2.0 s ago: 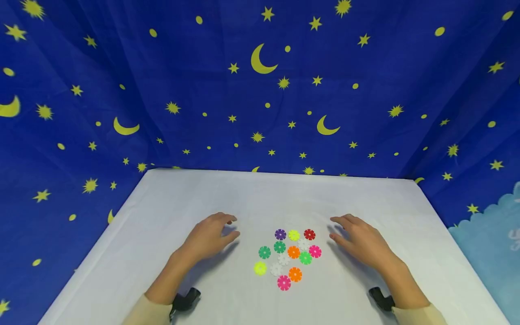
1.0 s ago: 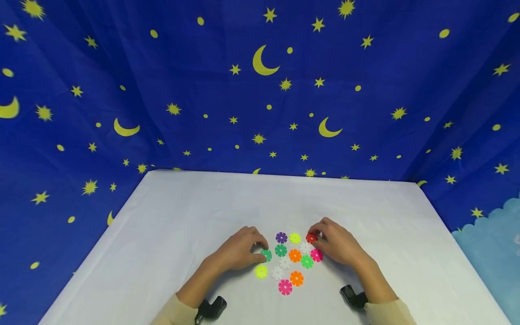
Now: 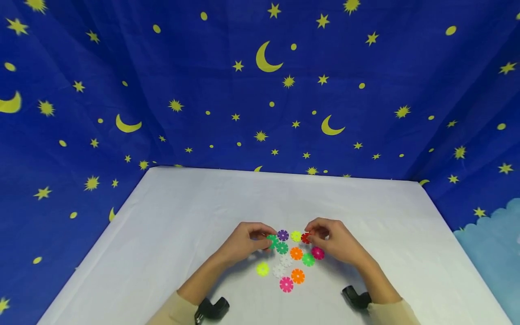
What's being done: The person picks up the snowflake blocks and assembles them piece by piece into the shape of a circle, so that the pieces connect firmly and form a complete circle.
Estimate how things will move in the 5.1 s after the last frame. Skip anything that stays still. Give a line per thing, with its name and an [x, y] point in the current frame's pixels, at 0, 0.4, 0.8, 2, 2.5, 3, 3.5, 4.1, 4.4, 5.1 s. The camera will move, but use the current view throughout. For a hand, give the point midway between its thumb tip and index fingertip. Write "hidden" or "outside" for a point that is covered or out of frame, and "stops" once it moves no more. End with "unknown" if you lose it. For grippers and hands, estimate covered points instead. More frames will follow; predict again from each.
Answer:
red snowflake block: [306, 237] [298, 239] [293, 241] [287, 249] [283, 243] [281, 243] [283, 245] [284, 247] stops
light green snowflake block: [309, 259] [309, 259] [309, 259] [309, 259] [309, 259] [307, 259] [306, 254] [300, 250] [297, 249] [295, 250]
left hand: [273, 239] [276, 240] [277, 242] [279, 249] [275, 243] [274, 240] [276, 241] [276, 245] stops
right hand: [305, 237] [300, 240] [295, 242] [286, 253] [298, 247] [304, 260] [304, 253] [298, 247] [297, 248] [293, 248]

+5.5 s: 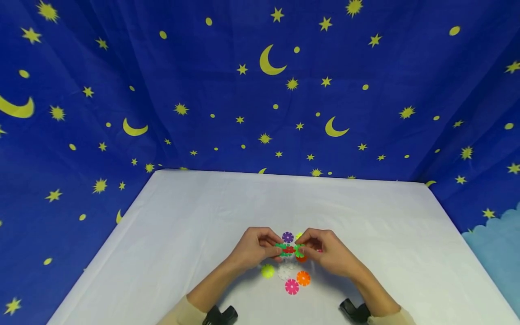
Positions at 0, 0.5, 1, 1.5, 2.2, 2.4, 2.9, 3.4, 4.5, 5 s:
red snowflake block: [289, 250] [290, 249] [290, 247] [286, 248] [280, 253] [280, 255] [282, 256] [282, 260] stops
light green snowflake block: [299, 251] [300, 250] [299, 248] [292, 254] [281, 264] [280, 265] [281, 267] [280, 271] stops
white snowflake block: hidden hidden hidden hidden [312, 246] [311, 246] [306, 241] [299, 241] [293, 247] [291, 244]
left hand: [281, 248] [281, 249] [281, 244] [279, 236] [279, 238] [280, 240] [281, 243] [285, 246] stops
right hand: [297, 249] [297, 250] [296, 246] [294, 247] [309, 244] [310, 247] [307, 241] [299, 242] [292, 249] [292, 245]

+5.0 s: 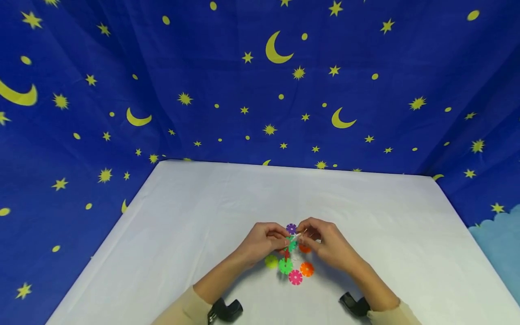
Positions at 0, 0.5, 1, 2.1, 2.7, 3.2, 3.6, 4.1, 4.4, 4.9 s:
teal snowflake block: [292, 243] [290, 241] [289, 242] [290, 243] [291, 244] [286, 252] [284, 254] stops
red snowflake block: [287, 255] [286, 254] [285, 254] [284, 256] [285, 258] [288, 265] stops
light green snowflake block: [285, 266] [286, 264] [284, 265] [281, 266] [284, 269] [289, 275] stops
white snowflake block: [296, 237] [294, 236] hidden [293, 241] [294, 241] [290, 243] [288, 244] stops
orange snowflake block: [305, 247] [305, 247] [307, 248] [305, 234] [302, 236] [295, 236] [293, 236] stops
right hand: [296, 237] [301, 246] [304, 247] [303, 231] [299, 233] [297, 233] [300, 231] [317, 248] [323, 252] [320, 246]

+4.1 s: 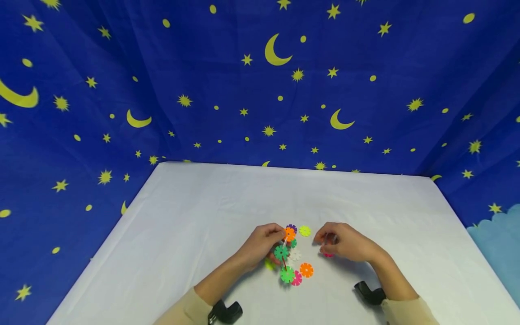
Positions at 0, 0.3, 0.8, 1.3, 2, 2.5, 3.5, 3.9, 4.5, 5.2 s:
pink snowflake block: [328, 252] [328, 249] [321, 245] [307, 236] [301, 235] [299, 239] [298, 238] [292, 232] stops
right hand: [316, 248] [322, 253] [319, 246] [308, 237] [303, 237] [300, 242] [297, 240] [305, 230] [303, 236] [304, 229]

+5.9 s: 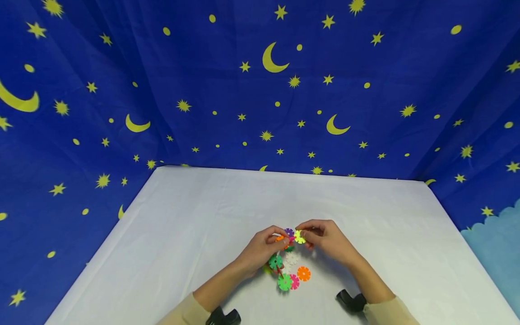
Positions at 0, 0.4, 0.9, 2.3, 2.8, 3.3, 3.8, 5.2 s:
teal snowflake block: [275, 262] [274, 264] [274, 263] [274, 263] [272, 264] [269, 266] [268, 268] [268, 271]
red snowflake block: [280, 273] [278, 275] [280, 275] [282, 271] [281, 273] [275, 275] [273, 278] [273, 282]
light green snowflake block: [284, 283] [282, 284] [285, 284] [289, 280] [289, 280] [282, 283] [278, 287] [279, 292]
orange snowflake block: [281, 239] [279, 241] [279, 244] [275, 246] [274, 246] [273, 247] [274, 248] hidden
pink snowflake block: [292, 239] [290, 241] [289, 240] [282, 239] [282, 240] [279, 241] hidden hidden
yellow snowflake block: [300, 237] [298, 239] [295, 238] [284, 231] [284, 233] [283, 235] [284, 237] [286, 240]
orange snowflake block: [304, 274] [304, 274] [304, 274] [304, 274] [304, 273] [301, 255] [298, 240] [295, 240]
left hand: [287, 239] [288, 242] [286, 241] [281, 229] [280, 229] [280, 231] [282, 233] [285, 235]
right hand: [298, 232] [295, 235] [293, 233] [301, 271] [303, 272] [301, 254] [300, 241] [295, 243]

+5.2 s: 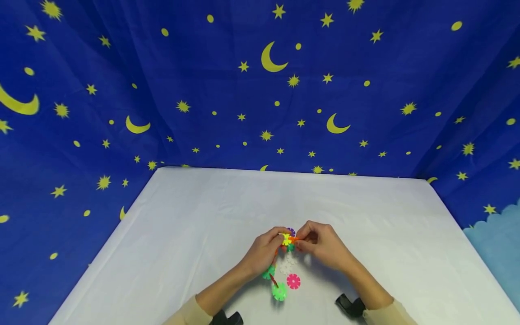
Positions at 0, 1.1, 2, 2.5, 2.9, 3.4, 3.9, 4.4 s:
light green snowflake block: [279, 292] [288, 283] [288, 282] [289, 282] [290, 284] [287, 290] stops
yellow snowflake block: [287, 239] [273, 230] [271, 230] [272, 231] [272, 231] [274, 234] stops
orange snowflake block: [295, 239] [284, 232] [283, 232] [285, 234] [286, 235] [287, 237] stops
white snowflake block: [291, 258] [291, 258] [295, 257] [297, 242] [296, 235] [295, 236] [295, 239] [295, 240]
right hand: [296, 243] [290, 256] [294, 257] [295, 238] [298, 231] [296, 233] [295, 236] [295, 238]

